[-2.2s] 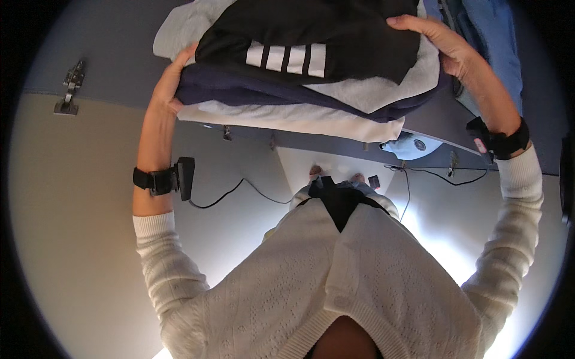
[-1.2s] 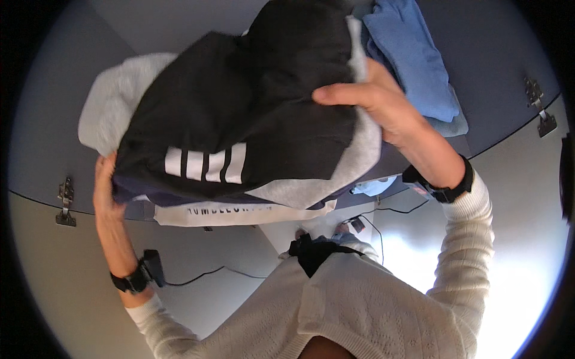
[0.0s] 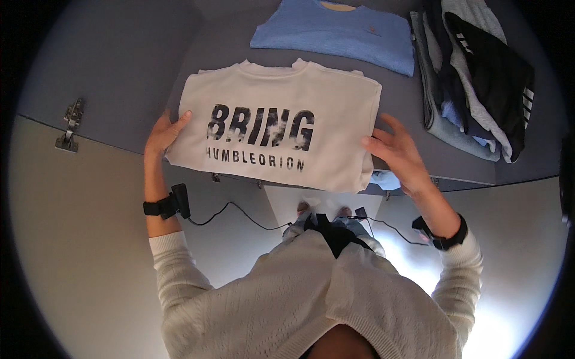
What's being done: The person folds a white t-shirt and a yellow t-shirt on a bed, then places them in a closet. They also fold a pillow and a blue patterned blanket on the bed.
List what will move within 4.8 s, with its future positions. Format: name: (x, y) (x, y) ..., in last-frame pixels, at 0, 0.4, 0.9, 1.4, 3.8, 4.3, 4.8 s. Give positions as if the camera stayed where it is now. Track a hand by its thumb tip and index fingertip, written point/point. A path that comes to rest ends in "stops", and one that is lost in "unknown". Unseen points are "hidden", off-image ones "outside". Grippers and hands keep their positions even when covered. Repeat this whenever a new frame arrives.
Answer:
white shirt with BRING print: (274, 126) (265, 122) outside (347, 20) hidden hidden hidden
left hand: (190, 113)/(175, 113) (199, 114)/(200, 106) outside (302, 60)/(303, 29) (211, 321)/(210, 316) (202, 328)/(203, 325) (203, 331)/(206, 331)
right hand: (364, 140)/(380, 117) (343, 122)/(351, 79) (435, 3)/outside (359, 65)/(367, 34) (190, 292)/(183, 291) (199, 266)/(196, 258) (212, 275)/(214, 272)

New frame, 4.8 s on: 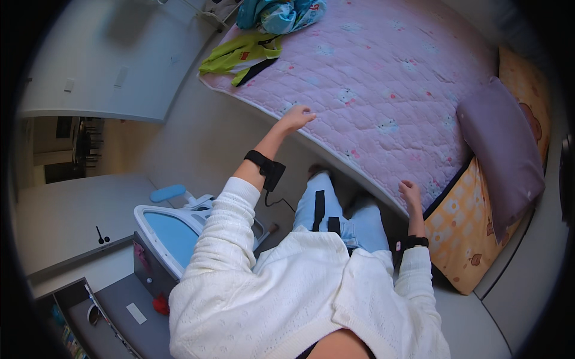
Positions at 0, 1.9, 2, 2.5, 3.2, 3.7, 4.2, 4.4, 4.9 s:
yellow-green polo shirt: (243, 57) (412, 45) (416, 43) (424, 46) (469, 87) (429, 81) (423, 17) (422, 23) (369, 108)
left hand: (315, 117)/(309, 113) (400, 72)/(438, 47) (404, 70)/(441, 45) (366, 24)/outside outside outside outside outside (294, 105)/(297, 105)
right hand: (400, 185)/(401, 183) (435, 77)/(439, 42) (440, 77)/(444, 41) (503, 55)/(496, 36) unknown

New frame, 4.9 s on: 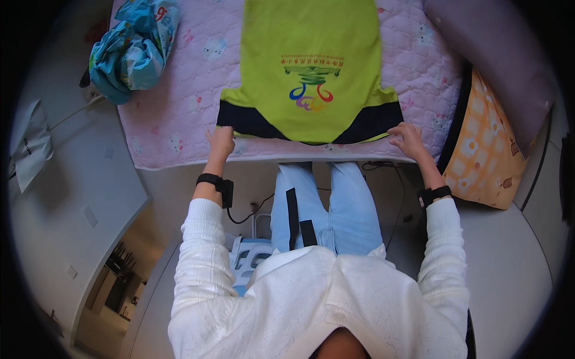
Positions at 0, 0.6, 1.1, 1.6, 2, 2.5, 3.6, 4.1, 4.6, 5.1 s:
yellow-green polo shirt: (310, 67) (305, 77) (300, 82) (304, 50) (306, 56) (306, 62) (299, 65) (307, 66) (313, 66) (314, 63)
left hand: (227, 133)/(230, 129) (226, 116)/(222, 110) (235, 43)/(228, 43) (247, 42)/(236, 31) (294, 131)/(298, 112) (292, 128)/(297, 109) (247, 111)/(241, 109) (257, 100)/(244, 88) (269, 101)/(279, 83) (266, 103)/(281, 95)
right hand: (397, 134)/(394, 126) (396, 113)/(398, 100) (360, 21)/(368, 18) (402, 21)/(410, 20) (394, 101)/(396, 104) (389, 97)/(393, 96) (380, 101)/(356, 88) (381, 99)/(363, 88) (379, 99)/(361, 90) (381, 102)/(366, 95)

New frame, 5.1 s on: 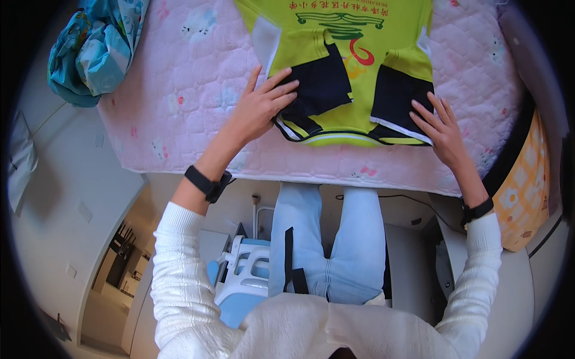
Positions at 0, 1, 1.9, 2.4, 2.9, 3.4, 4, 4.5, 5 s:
yellow-green polo shirt: (346, 54) (331, 84) (360, 256) (403, 313) (427, 342) (469, 354) (503, 315) (502, 318) hidden
left hand: (271, 108)/(294, 98) (265, 104)/(249, 102) (304, 267)/(315, 233) (410, 328)/(426, 312) (447, 345)/(451, 343) (493, 346)/(492, 346) (521, 305)/(525, 301) (516, 303)/(520, 306) (471, 345)/(480, 342)
right hand: (431, 128)/(415, 115) (400, 113)/(419, 110) (410, 282)/(414, 271) (399, 325)/(408, 319) (407, 348)/(415, 346) outside (486, 324)/(488, 323) (492, 320)/(492, 321) (456, 351)/(457, 351)

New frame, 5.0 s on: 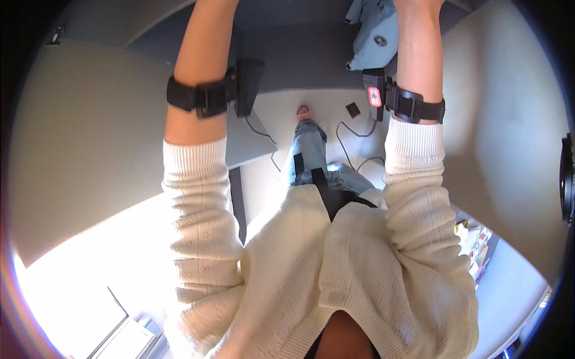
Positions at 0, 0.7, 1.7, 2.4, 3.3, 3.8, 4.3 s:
purple pillow: (118, 161) (118, 161) (122, 163) (138, 218) outside (356, 315) (380, 276)
left hand: outside (225, 209)/(220, 191) (185, 266)/(188, 265) (191, 277)/(197, 279) (347, 355)/(340, 354) (366, 292)/(363, 291) (386, 283)/(387, 288)
right hand: outside (313, 111)/(314, 97) (143, 152)/(148, 151) (120, 205)/(126, 202) outside outside/(233, 358) (183, 282)/(184, 282)

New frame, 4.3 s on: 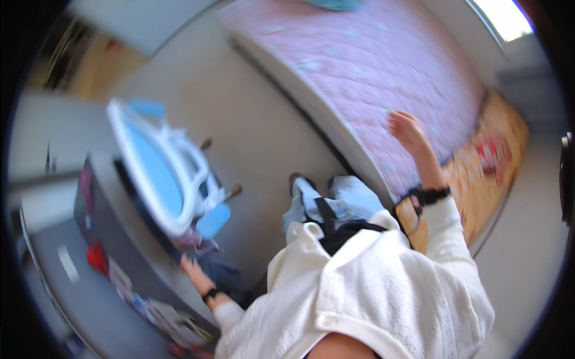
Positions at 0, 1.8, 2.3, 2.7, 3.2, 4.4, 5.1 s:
long orange and black bear cushion: (476, 166) (489, 159) (426, 136) (417, 184) (408, 224) (102, 279) (132, 244)
left hand: (191, 255)/(185, 253) (448, 92)/(443, 92) (453, 96)/(442, 91) (453, 133)/(444, 132) (480, 118)/(477, 124) outside (137, 273)/(137, 267)
right hand: (393, 114)/(390, 114) (456, 176)/(458, 174) (348, 209)/(347, 212) (349, 200)/(351, 200) (407, 247)/(406, 248) (24, 176)/(21, 175) (78, 147)/(75, 151)

